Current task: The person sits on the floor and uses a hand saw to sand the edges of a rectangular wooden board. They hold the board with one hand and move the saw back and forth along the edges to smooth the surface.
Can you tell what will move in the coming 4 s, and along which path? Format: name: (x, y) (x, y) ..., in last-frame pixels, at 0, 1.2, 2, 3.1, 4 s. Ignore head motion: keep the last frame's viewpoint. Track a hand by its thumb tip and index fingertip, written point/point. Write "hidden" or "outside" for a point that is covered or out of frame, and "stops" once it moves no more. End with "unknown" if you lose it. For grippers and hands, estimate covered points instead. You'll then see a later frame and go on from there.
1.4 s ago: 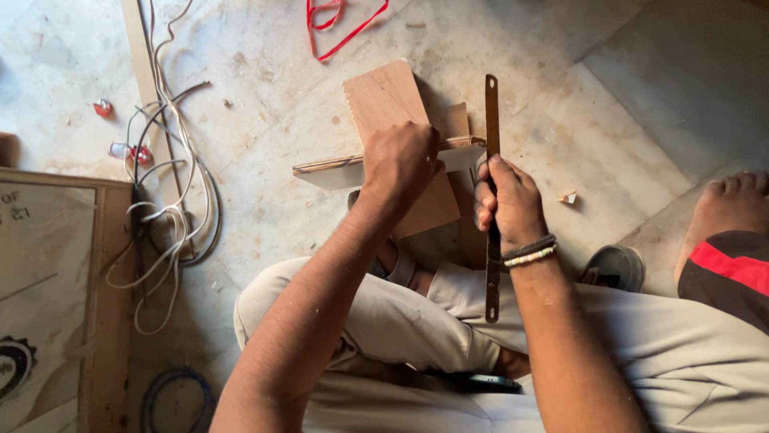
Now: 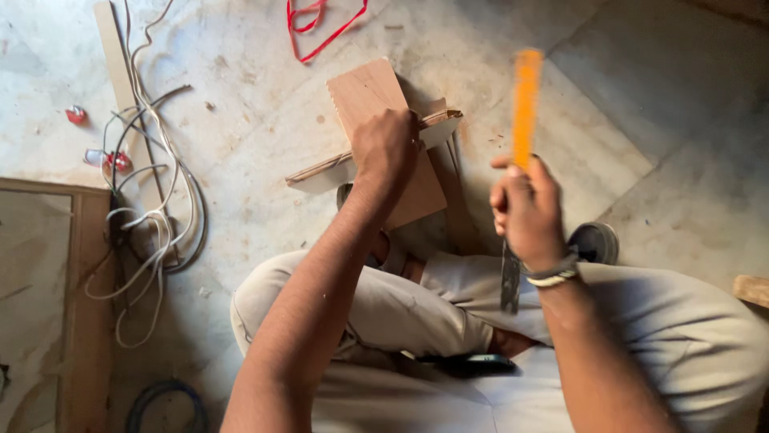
orange and black hacksaw blade: (519, 183) (481, 252) (454, 173) (449, 175) (526, 162)
rectangular plywood board with white face: (375, 150) (373, 152) (372, 150) (367, 148) (403, 140)
left hand: (416, 143)/(414, 136) (421, 143)/(409, 132) (415, 145)/(405, 141) (413, 144)/(400, 137) (432, 127)/(433, 119)
right hand: (515, 171)/(498, 173) (478, 212)/(472, 238) (449, 139)/(445, 170) (447, 140)/(442, 171) (535, 144)/(514, 165)

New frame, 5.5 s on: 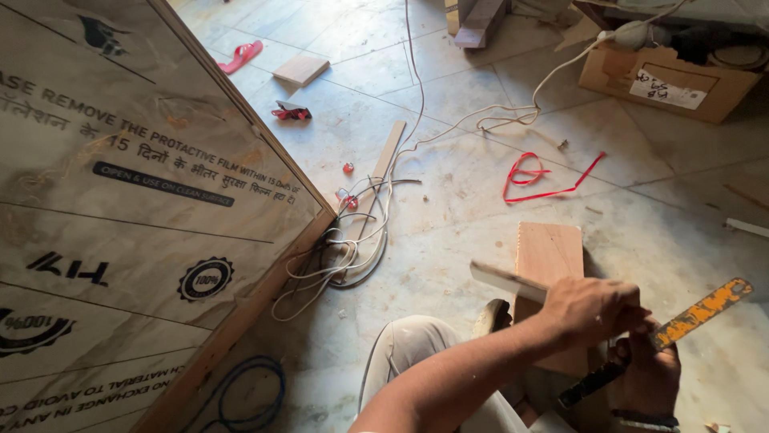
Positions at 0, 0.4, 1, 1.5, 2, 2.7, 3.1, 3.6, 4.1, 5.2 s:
rectangular plywood board with white face: (555, 298) (551, 293) (552, 283) (553, 281) (551, 282) (549, 283) (550, 281) (549, 284) (548, 286) (534, 284)
left hand: (650, 322)/(625, 311) (640, 331)/(639, 326) (636, 321)/(635, 316) (641, 319)/(643, 306) (640, 315)/(641, 306) (635, 317)/(646, 300) (635, 316)/(641, 310) (641, 322)/(636, 315) (638, 324)/(639, 317) (560, 299)/(558, 291)

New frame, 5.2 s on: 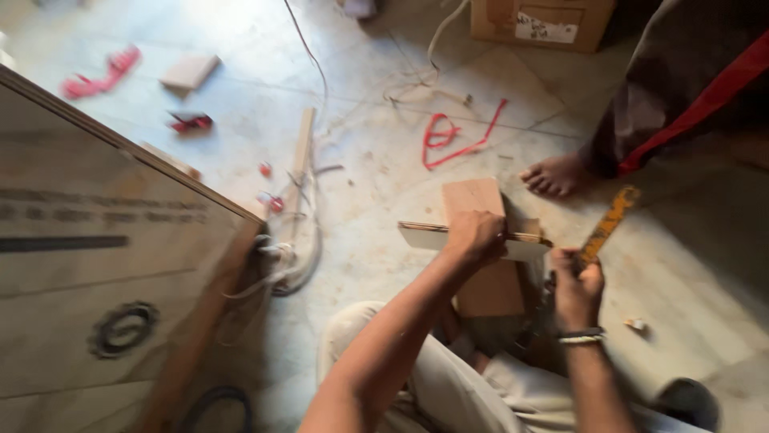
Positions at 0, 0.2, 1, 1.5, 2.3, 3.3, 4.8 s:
orange and black hacksaw blade: (579, 267) (569, 268) (553, 264) (537, 285) (537, 267) (519, 283) (523, 257)
rectangular plywood board with white face: (475, 241) (475, 239) (472, 239) (470, 239) (475, 232) (465, 227) (460, 229)
left hand: (500, 249)/(497, 242) (498, 247)/(495, 233) (504, 248)/(493, 229) (508, 254)/(496, 231) (514, 248)/(504, 230) (501, 245)/(489, 230) (499, 242)/(487, 228)
right hand: (561, 253)/(567, 255) (553, 249)/(554, 255) (559, 251)/(537, 251) (535, 251)/(525, 263) (539, 235)/(527, 258) (528, 254)/(508, 270) (530, 230)/(518, 250)

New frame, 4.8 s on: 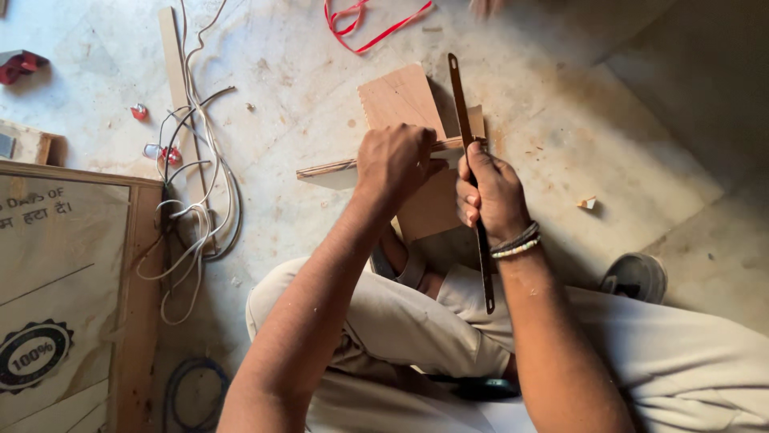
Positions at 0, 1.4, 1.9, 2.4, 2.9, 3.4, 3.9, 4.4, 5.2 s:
orange and black hacksaw blade: (472, 183) (510, 187) (478, 215) (482, 174) (459, 140) (506, 165) (503, 133) (510, 140) (547, 121)
rectangular plywood board with white face: (390, 162) (392, 150) (383, 149) (381, 159) (376, 150) (397, 141) (414, 169) (418, 164) (437, 155)
left hand: (442, 166)/(425, 151) (432, 147)/(432, 135) (429, 143)/(422, 133) (421, 148)/(415, 137) (422, 147)/(414, 135) (433, 132)/(424, 113) (447, 165)/(445, 149) (452, 157)/(448, 142) (468, 142)/(469, 132)
right hand: (475, 145)/(465, 175) (517, 145)/(504, 169) (481, 171)/(469, 206) (488, 158)/(463, 155) (455, 141)/(449, 160) (501, 169)/(509, 179) (490, 134)/(500, 151) (497, 149)/(506, 159) (516, 115)/(528, 102)

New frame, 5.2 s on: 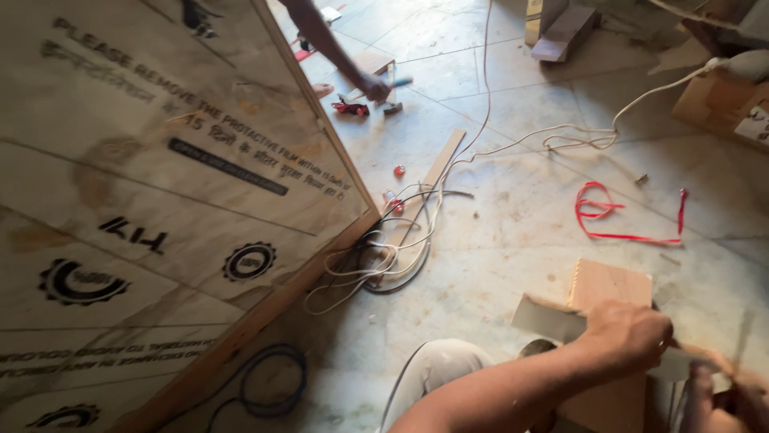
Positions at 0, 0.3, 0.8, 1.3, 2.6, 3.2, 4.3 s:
orange and black hacksaw blade: (733, 391) (727, 385) (750, 384) (766, 368) (674, 374) (674, 384) (659, 358)
rectangular plywood board with white face: (619, 343) (611, 338) (614, 337) (610, 341) (582, 322) (574, 314) (574, 315)
left hand: (658, 354)/(661, 348) (653, 352)/(657, 349) (655, 349)/(662, 343) (652, 352)/(652, 348) (626, 345)/(621, 333) (615, 334)/(608, 324) (617, 337)/(608, 323)
right hand: (703, 366)/(720, 364) (696, 377)/(711, 375) (702, 362)/(714, 373) (700, 357)/(713, 372) (675, 361)/(652, 375) (676, 389)/(656, 393) (659, 359)/(651, 374)

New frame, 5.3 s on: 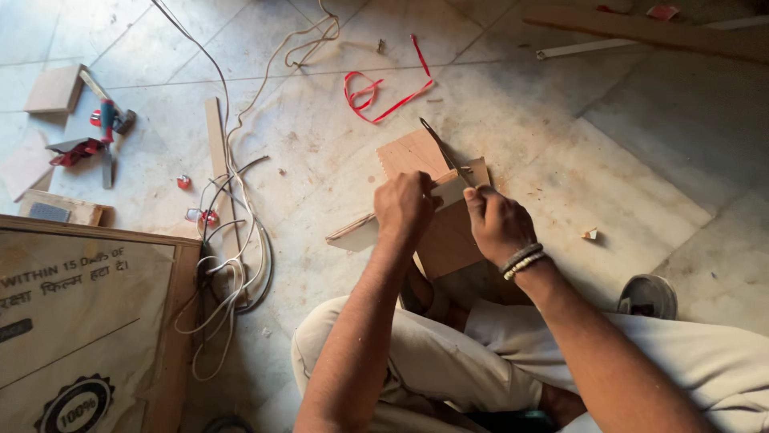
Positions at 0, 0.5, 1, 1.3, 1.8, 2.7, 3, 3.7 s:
orange and black hacksaw blade: (469, 186) (524, 224) (460, 181) (479, 200) (461, 177) (458, 178) (482, 192) (454, 174)
rectangular plywood board with white face: (398, 212) (391, 196) (393, 205) (392, 202) (393, 206) (391, 207) (393, 196) (396, 216)
left hand: (440, 200)/(430, 193) (425, 187)/(407, 179) (432, 195)/(420, 190) (431, 193)/(420, 182) (431, 194)/(420, 186) (432, 194)/(419, 186) (425, 183)/(409, 176) (431, 193)/(430, 187)
right hand: (470, 189)/(475, 201) (502, 209)/(512, 219) (461, 182)/(466, 192) (473, 194)/(478, 204) (460, 181)/(468, 193) (452, 179)/(466, 194) (482, 187)/(488, 188) (454, 172)/(464, 180)

